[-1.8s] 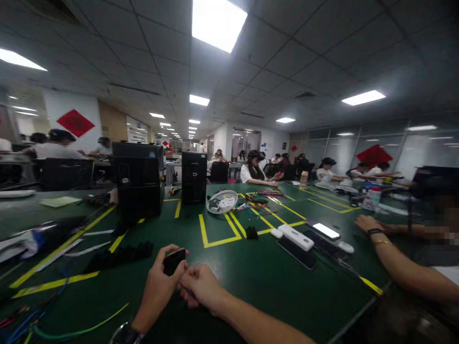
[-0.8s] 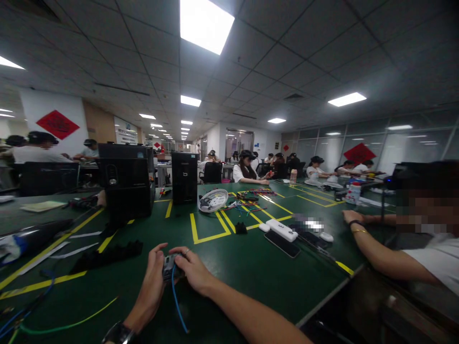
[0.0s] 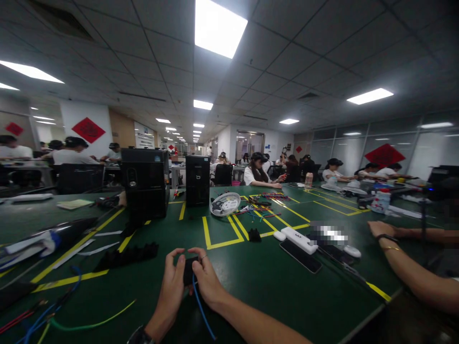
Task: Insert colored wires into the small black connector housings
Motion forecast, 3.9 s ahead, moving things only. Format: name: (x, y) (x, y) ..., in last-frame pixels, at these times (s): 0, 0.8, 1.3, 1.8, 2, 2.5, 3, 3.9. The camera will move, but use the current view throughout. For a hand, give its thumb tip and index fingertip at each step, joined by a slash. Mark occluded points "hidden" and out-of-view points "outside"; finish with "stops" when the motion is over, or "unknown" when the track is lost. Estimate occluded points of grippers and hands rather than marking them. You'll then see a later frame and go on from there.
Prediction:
black connector housing: (190, 270) (190, 270) (176, 266) (181, 265) (177, 265) (178, 264) (185, 272) (167, 243)
blue wire: (201, 308) (205, 313) (186, 265) (189, 263) (185, 267) (187, 265) (188, 263) hidden
left hand: (185, 255)/(184, 252) (183, 260)/(191, 255) (173, 250)/(181, 249) (173, 250)/(180, 251) (166, 248)/(176, 249) (162, 247)/(171, 248) (176, 252)/(183, 254) (101, 256)/(108, 245)
right hand: (192, 262)/(188, 254) (195, 265)/(189, 260) (187, 270)/(189, 267) (192, 265)/(190, 273) (185, 276)/(184, 281) (187, 277)/(187, 282) (182, 288)/(185, 259) (166, 251)/(170, 233)

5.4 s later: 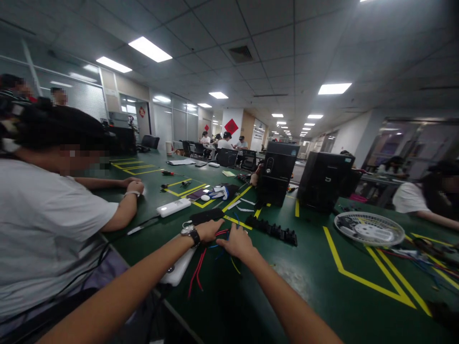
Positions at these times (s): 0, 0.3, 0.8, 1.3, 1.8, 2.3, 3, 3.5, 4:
bunch of blue and yellow wires: (227, 248) (228, 240) (237, 246) (260, 280) (267, 311) outside outside outside outside
bunch of red and blue wires: (202, 256) (200, 261) (197, 264) (221, 275) (238, 292) (245, 308) outside outside outside
green wire with yellow tip: hidden hidden (285, 271) (318, 302) outside outside outside outside hidden
left hand: (216, 240)/(224, 226) (212, 243)/(218, 231) (215, 234)/(213, 238) (238, 238)/(237, 238) (255, 250)/(245, 241) (250, 260)/(249, 258) (334, 297)/(323, 278) outside/(409, 333) outside
right hand: (218, 241)/(232, 226) (231, 242)/(232, 233) (242, 249)/(242, 249) (276, 288)/(266, 280) (286, 331)/(268, 312) outside/(341, 326) outside outside unknown

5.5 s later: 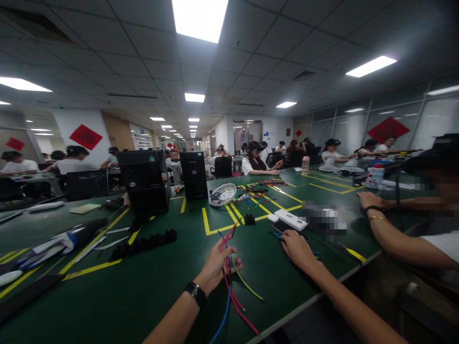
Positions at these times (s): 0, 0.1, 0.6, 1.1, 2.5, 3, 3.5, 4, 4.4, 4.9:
black connector housing: (249, 220) (249, 220) (249, 220) (249, 220) (194, 236) (177, 244) (180, 245) (174, 245) stops
bunch of blue and yellow wires: (281, 235) (280, 234) (288, 241) stops
bunch of red and blue wires: (229, 282) (232, 281) (249, 281) (282, 275) (271, 241) (282, 251) stops
green wire with yellow tip: (242, 280) (244, 280) (265, 288) (287, 277) hidden (213, 247) (213, 249) (210, 253) (211, 256) (211, 258)
left hand: (233, 246)/(230, 237) (237, 247)/(234, 237) (257, 248)/(252, 240) (258, 261)/(253, 239) (199, 241)/(191, 231) (175, 245)/(172, 238) (177, 245)/(175, 238) (175, 241)/(171, 240) stops
right hand: (283, 241)/(281, 239) (283, 242)/(280, 238) (245, 237)/(247, 250) (260, 238)/(257, 246) (235, 205)/(233, 208) (186, 244)/(182, 246) (186, 246)/(187, 234) (180, 251)/(187, 236) (179, 251)/(186, 235) (177, 253)/(184, 236)

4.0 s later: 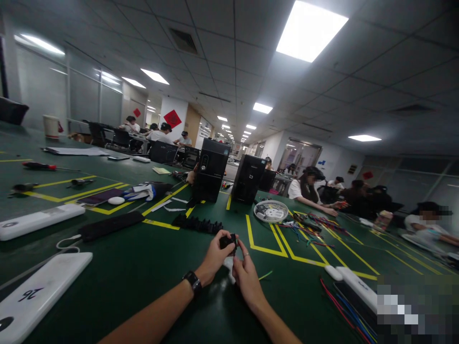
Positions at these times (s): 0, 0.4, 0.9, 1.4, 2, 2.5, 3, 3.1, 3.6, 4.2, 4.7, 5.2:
black connector housing: (228, 245) (230, 245) (228, 245) (230, 249) (231, 248) (226, 251) (228, 246) (230, 247) (228, 244) (219, 248) (229, 269) (240, 267)
green wire with yellow tip: (263, 277) (263, 281) (264, 284) (263, 287) (265, 292) (266, 283) (266, 285) (266, 285) (264, 286) (264, 282) (273, 279) (257, 256)
left hand: (236, 244)/(230, 240) (235, 247)/(232, 240) (235, 246)/(231, 239) (235, 245)/(232, 243) (239, 245)/(232, 234) (227, 234)/(228, 234) (225, 233)/(227, 230) (227, 234)/(229, 229) (225, 234)/(225, 226) (217, 234)/(220, 229) (229, 239)/(229, 249) (233, 275)/(246, 263)
right hand: (236, 255)/(239, 241) (235, 255)/(239, 240) (234, 257)/(239, 241) (232, 261)/(237, 242) (233, 262)/(237, 247) (235, 259)/(230, 273) (238, 257)/(231, 269) (238, 258)/(231, 269) (236, 260)/(230, 269) (235, 266)/(231, 267) (245, 259)/(243, 261) (258, 256)/(251, 252)

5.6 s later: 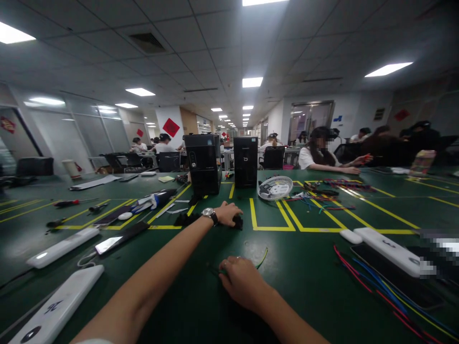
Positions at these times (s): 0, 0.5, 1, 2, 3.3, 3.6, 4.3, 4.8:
black connector housing: (237, 221) (232, 217) (232, 217) (232, 217) (236, 219) (248, 218) (314, 220) (331, 222)
row of black connector housings: (190, 220) (190, 220) (190, 220) (190, 220) (211, 219) (222, 218) (286, 219) (296, 220)
black connector housing: hidden hidden hidden hidden hidden hidden (258, 219) (267, 219)
green wire with yellow tip: (257, 267) (253, 268) (256, 266) (256, 265) (257, 265) (256, 265) (250, 265) (225, 266)
left hand: (234, 226)/(243, 216) (228, 221)/(236, 211) (229, 222)/(237, 209) (229, 221)/(237, 209) (193, 207)/(190, 213) (205, 207)/(203, 211) (259, 205)/(256, 206) (260, 213)/(259, 211)
right hand: (223, 275)/(220, 272) (223, 276)/(220, 271) (224, 275)/(221, 272) (225, 277)/(221, 272) (226, 275)/(221, 271) (224, 276)/(221, 272) (223, 279)/(222, 271) (238, 269)/(230, 264)

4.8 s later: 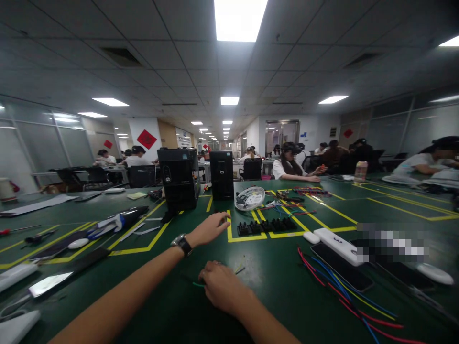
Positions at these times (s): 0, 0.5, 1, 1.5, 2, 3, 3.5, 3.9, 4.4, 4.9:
black connector housing: (242, 229) (242, 229) (242, 229) (242, 228) (236, 242) (185, 242) (185, 245) (183, 245) (175, 243) (175, 243)
green wire with yellow tip: (201, 285) (204, 276) (70, 305) stops
red wire: hidden hidden hidden (306, 258) (309, 253) (205, 252) (207, 258) (206, 259) (201, 265) (197, 268)
left hand: (230, 223)/(231, 221) outside unknown
right hand: (209, 284)/(201, 280) (176, 262)/(172, 265) (200, 272)/(198, 273) (316, 271)/(317, 272) (319, 257)/(318, 256) (197, 254)/(196, 249) (202, 259)/(200, 254) (201, 259)/(198, 255) (196, 266)/(192, 261) (192, 270)/(187, 267)

